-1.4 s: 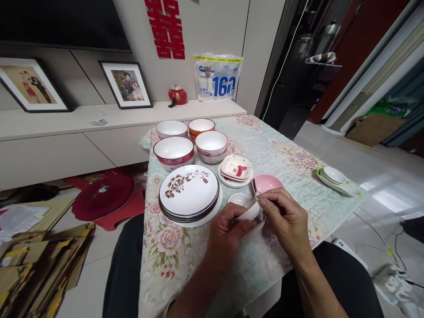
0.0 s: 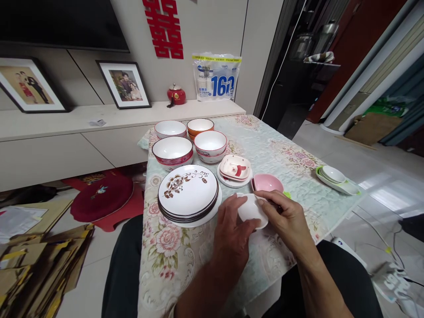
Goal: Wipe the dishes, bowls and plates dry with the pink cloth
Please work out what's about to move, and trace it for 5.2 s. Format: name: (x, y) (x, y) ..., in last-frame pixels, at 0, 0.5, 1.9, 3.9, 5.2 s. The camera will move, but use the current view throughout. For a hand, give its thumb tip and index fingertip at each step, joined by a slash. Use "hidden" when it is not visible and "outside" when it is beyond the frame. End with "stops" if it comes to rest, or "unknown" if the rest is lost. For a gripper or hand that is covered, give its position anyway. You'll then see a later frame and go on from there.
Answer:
small white sauce dish: (252, 211) (249, 210) (244, 212) hidden (248, 214)
pale pink cloth: (264, 231) (264, 234) (258, 243) (250, 237) (267, 244)
left hand: (250, 223)/(263, 224) (262, 231)/(244, 194) (260, 231)/(243, 191) unknown
right hand: (258, 201)/(252, 195) (254, 198)/(253, 200) (254, 216)/(245, 213) (247, 222)/(240, 218) (262, 205)/(263, 202)

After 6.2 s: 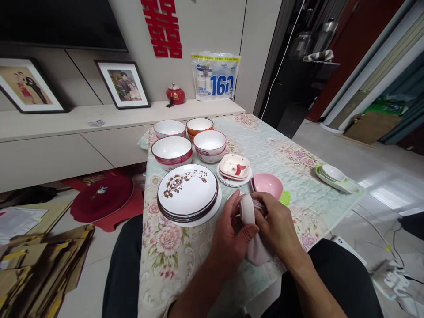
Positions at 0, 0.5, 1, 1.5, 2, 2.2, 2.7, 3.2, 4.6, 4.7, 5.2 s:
small white sauce dish: (247, 211) (241, 210) (248, 211) (241, 207) (245, 209) (243, 209) (231, 199) (235, 202) (331, 170) stops
pale pink cloth: (258, 247) (253, 247) (271, 261) (265, 258) (258, 250) (261, 254) (262, 249) (265, 253) stops
left hand: (258, 225)/(242, 191) (253, 221)/(246, 196) (260, 228)/(247, 195) (248, 212)/(249, 199) (254, 220)/(254, 199) (251, 218)/(250, 199) (226, 201)/(232, 189) (225, 198)/(237, 197) (244, 207)/(244, 199) (244, 207)/(244, 199) (274, 262)/(280, 247)
right hand: (254, 205)/(250, 197) (249, 207)/(241, 207) (255, 214)/(252, 210) (248, 218)/(242, 223) (250, 207)/(248, 206) (248, 220)/(247, 223) (260, 208)/(257, 210) (259, 210)/(251, 203) (337, 175)/(332, 178) (338, 175)/(332, 177) (282, 187)/(276, 186)

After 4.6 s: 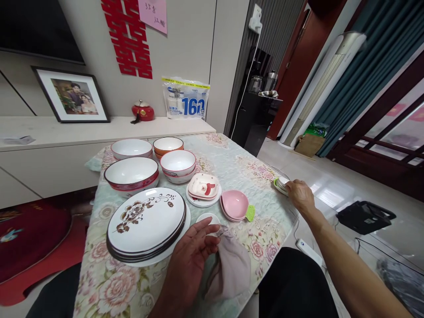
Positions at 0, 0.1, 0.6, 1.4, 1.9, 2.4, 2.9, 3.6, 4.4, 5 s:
small white sauce dish: (207, 220) (207, 220) (207, 220) (201, 226) (199, 227) (198, 229) (203, 238) (205, 240) (207, 241) (206, 248)
pale pink cloth: (229, 267) (229, 267) (229, 267) (229, 267) (229, 267) (227, 282) (217, 260) (215, 268) (217, 270) (216, 272)
left hand: (210, 230)/(211, 220) (209, 230)/(212, 221) (240, 284)/(246, 266) (240, 273)/(248, 276) (197, 222)/(209, 217) (195, 223)/(202, 220) (206, 228)/(213, 215) (207, 231)/(216, 220) (209, 231)/(218, 220) (215, 238)/(222, 228)
right hand: (288, 187)/(286, 189) (289, 186)/(286, 188) (243, 204)/(239, 203) (215, 233)/(217, 244) (219, 232)/(211, 237) (229, 245)/(227, 241) (224, 225)/(217, 225) (215, 232)/(209, 235) (218, 228)/(212, 228) (220, 225)/(208, 222)

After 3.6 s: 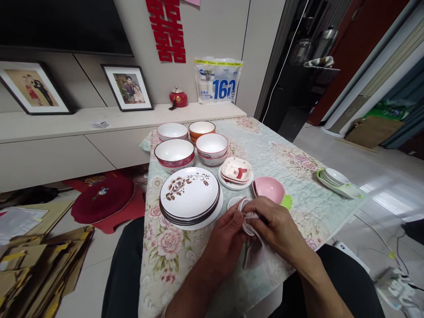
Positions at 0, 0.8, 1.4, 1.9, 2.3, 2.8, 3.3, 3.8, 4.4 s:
pale pink cloth: (257, 246) (258, 249) (261, 250) (264, 245) (264, 239) (259, 243) (260, 242) stops
left hand: (244, 211)/(251, 202) (246, 211)/(254, 203) (253, 219)/(260, 211) (253, 217)/(263, 215) (252, 219)/(255, 202) (252, 214)/(262, 212) (249, 213)/(256, 206) (249, 219)/(246, 198) (252, 223)/(250, 199)
right hand: (250, 214)/(244, 215) (253, 210)/(246, 209) (256, 207)/(244, 203) (264, 210)/(253, 205) (262, 207)/(253, 203) (262, 210)/(249, 204) (261, 210)/(250, 205) (258, 206)/(250, 200) (261, 206)/(251, 200)

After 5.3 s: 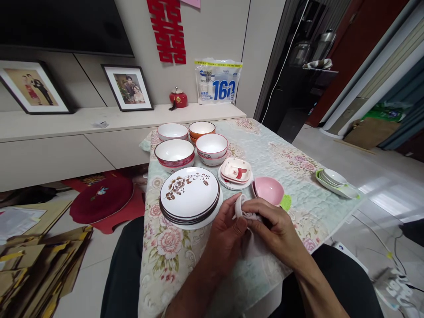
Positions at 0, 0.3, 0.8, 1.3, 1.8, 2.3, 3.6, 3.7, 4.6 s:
pale pink cloth: (255, 242) (255, 240) (257, 242) (254, 244) (258, 248) (260, 251) (259, 254) (258, 256) (255, 254)
left hand: (249, 219)/(244, 196) (251, 219)/(245, 198) (247, 217)/(243, 197) (251, 217)/(247, 201) (258, 226)/(247, 199) (247, 213)/(250, 202) (255, 222)/(250, 202) (252, 217)/(254, 205) (257, 226)/(247, 201)

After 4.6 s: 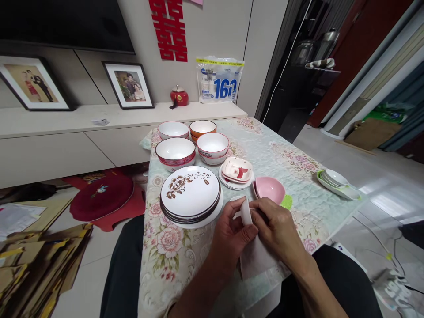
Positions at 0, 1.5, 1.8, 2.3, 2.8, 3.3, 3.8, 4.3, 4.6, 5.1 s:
small white sauce dish: (246, 213) (252, 216) (248, 222) (247, 212) (247, 212) (246, 211) (237, 203) (254, 211) (249, 213) (246, 210)
pale pink cloth: (256, 254) (261, 247) (258, 249) (257, 247) (255, 245) (252, 249) (251, 245) (266, 234) (261, 232) (258, 234)
left hand: (259, 226)/(249, 201) (258, 229)/(252, 198) (251, 212)/(268, 214) (250, 213)/(257, 197) unknown
right hand: (252, 210)/(248, 212) (262, 205)/(255, 203) (259, 211)/(250, 206) (259, 207)/(251, 202) (257, 204)/(249, 201) (253, 206)/(249, 207) (244, 227)/(234, 211) (265, 208)/(262, 199) (261, 203)/(257, 197) (259, 202)/(251, 195)

